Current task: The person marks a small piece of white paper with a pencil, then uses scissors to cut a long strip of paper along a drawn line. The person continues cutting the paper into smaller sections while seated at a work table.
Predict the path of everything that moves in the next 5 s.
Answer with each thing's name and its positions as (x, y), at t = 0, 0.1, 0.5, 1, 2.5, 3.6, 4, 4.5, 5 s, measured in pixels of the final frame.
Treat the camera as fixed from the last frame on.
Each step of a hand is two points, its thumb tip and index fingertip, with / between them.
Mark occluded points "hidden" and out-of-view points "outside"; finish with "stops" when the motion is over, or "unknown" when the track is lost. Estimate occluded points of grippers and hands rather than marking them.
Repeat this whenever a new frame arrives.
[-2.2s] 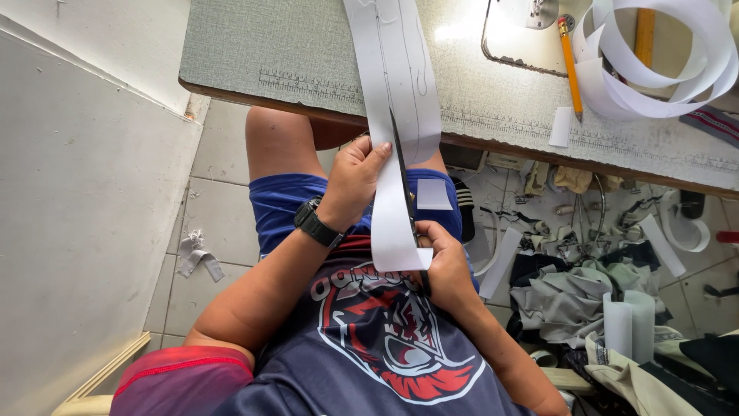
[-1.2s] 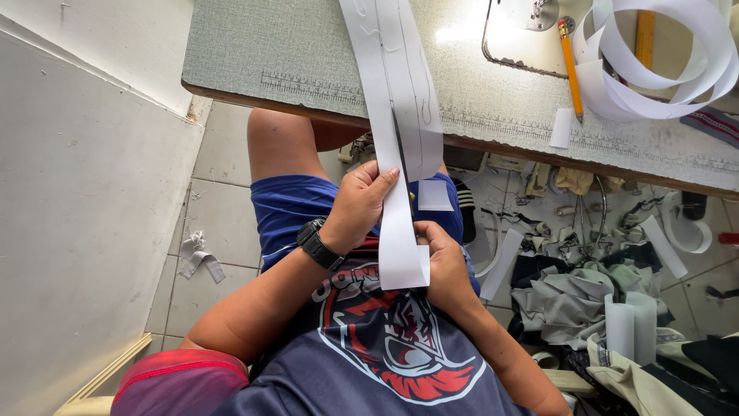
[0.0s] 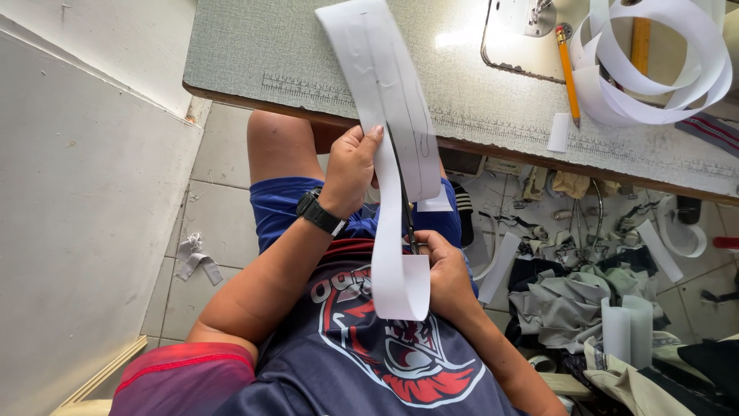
black tailor's scissors: (408, 203) (409, 202) (408, 202) (408, 197) (408, 193) (407, 178) (411, 184) (462, 183) (497, 201)
narrow white paper strip: (388, 185) (390, 188) (392, 198) (395, 214) (400, 259) (395, 283) (370, 295) (398, 294) outside
wider white paper strip with pencil line: (406, 102) (408, 105) (410, 114) (415, 126) (422, 162) (437, 187) (439, 190) (491, 201) outside
left hand: (379, 127)/(385, 138) (383, 134)/(388, 144) (381, 140)/(388, 152) (389, 139)/(395, 149) (388, 141)/(391, 152) (392, 167)/(393, 172) (399, 170)/(397, 187) (413, 175)/(425, 175) outside
right hand: (396, 265)/(403, 236) (394, 262)/(402, 233) (394, 262)/(401, 234) (391, 254)/(396, 228) (389, 250)/(396, 226) (390, 233)/(398, 213) (408, 234)/(406, 222) (464, 253)/(449, 239) (484, 268)/(472, 244)

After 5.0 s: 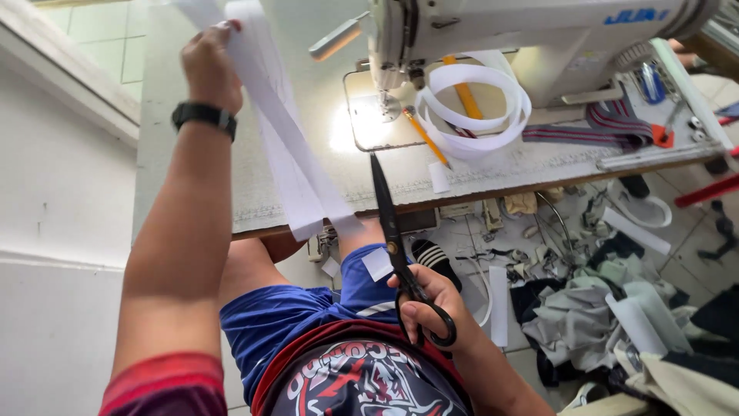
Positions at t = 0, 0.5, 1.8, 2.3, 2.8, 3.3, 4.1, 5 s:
black tailor's scissors: (393, 246) (385, 250) (285, 60) (333, 224) (378, 248) (393, 238) (355, 312) (353, 311)
narrow white paper strip: (283, 121) (257, 156) outside (323, 303) (357, 309) (355, 300) (268, 270) (280, 273)
left hand: (230, 32)/(238, 28) (194, 80)/(205, 76) outside (318, 313)/(328, 326) (352, 316)/(338, 332) (360, 304)/(344, 320) (280, 273)/(277, 291) (291, 275)/(292, 289)
right hand: (402, 305)/(391, 288) (393, 302)/(389, 287) (315, 86)/(309, 79) (332, 282)/(342, 238) (380, 300)/(384, 264) (384, 295)/(394, 259) (379, 396)/(368, 338) (366, 384)/(360, 330)

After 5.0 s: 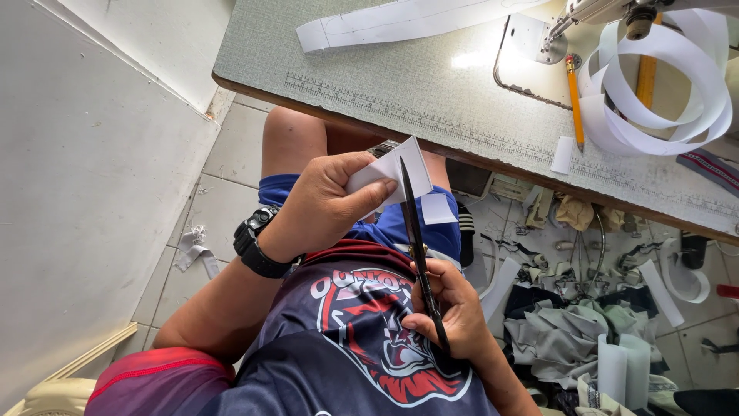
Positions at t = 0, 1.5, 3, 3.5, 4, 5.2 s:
black tailor's scissors: (417, 246) (534, 206) (453, 207) (481, 217) (493, 213) (442, 226)
narrow white paper strip: (381, 176) (368, 253) (339, 221) (360, 241) (365, 242) (330, 135)
left hand: (392, 184)/(385, 199) (436, 275)/(407, 269) (407, 236)/(412, 253) (411, 274)/(400, 287) (426, 250)/(409, 275) (372, 133)/(379, 134)
right hand: (403, 320)/(414, 268) (479, 252)/(504, 229) (441, 275)/(453, 235) (466, 275)/(481, 237) (475, 272)/(494, 232) (418, 295)/(435, 250)

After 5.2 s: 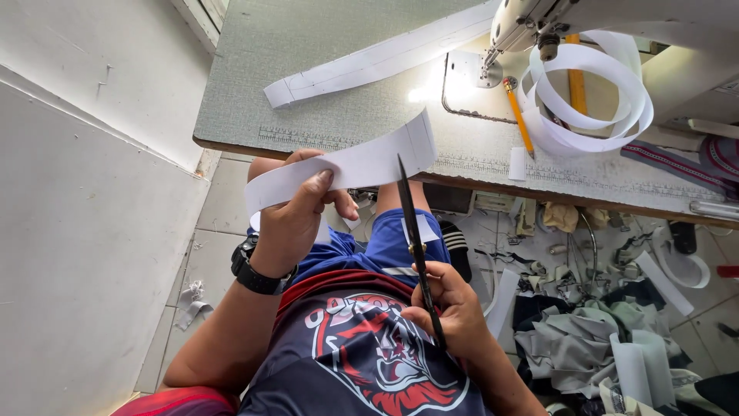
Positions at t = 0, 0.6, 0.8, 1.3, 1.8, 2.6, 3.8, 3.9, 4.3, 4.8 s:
black tailor's scissors: (416, 246) (398, 258) (399, 258) (401, 256) (400, 256) (440, 231) (454, 247) (457, 243) (457, 241) (459, 168)
narrow white paper strip: (294, 179) (292, 183) (294, 188) (299, 192) (299, 193) (322, 207) (431, 165) (433, 164) (439, 161) (445, 109)
wider white paper strip with pencil line: (387, 58) (387, 58) (387, 58) (387, 58) (387, 58) (387, 58) (387, 58) (387, 58) (389, 63) (331, 64)
left hand: (330, 173)/(338, 173) (344, 175)/(357, 181) (350, 180)/(362, 184) (354, 181)/(361, 193) (353, 183)/(362, 192) (387, 223)/(387, 233) (444, 108)/(434, 67) (443, 107)/(439, 68) (445, 99)/(434, 67) (358, 87)/(341, 68)
right hand: (403, 315)/(414, 269) (387, 325)/(396, 276) (389, 329)/(396, 275) (389, 328)/(397, 276) (385, 324)/(396, 274) (411, 289)/(424, 259) (425, 285)/(442, 265) (427, 284)/(444, 263) (428, 281)/(444, 260) (429, 211)/(448, 196)

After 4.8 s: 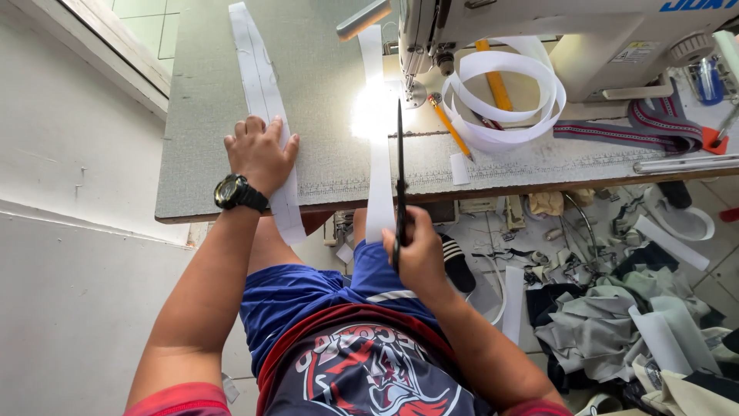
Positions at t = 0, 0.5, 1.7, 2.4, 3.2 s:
black tailor's scissors: (401, 187) (424, 176) (347, 261) (355, 263) (329, 239)
narrow white paper strip: (379, 136) (373, 118) stops
wider white paper strip with pencil line: (269, 121) (271, 128) (276, 123) (255, 136) (279, 174)
left hand: (296, 135)/(279, 123) (279, 141)/(272, 136) (283, 141)/(275, 128) (270, 174)/(242, 159) (290, 227)/(268, 209)
right hand: (382, 233)/(398, 215) (395, 223)/(418, 206) (349, 311)/(354, 286) (358, 313)/(363, 284) (329, 298)/(336, 261)

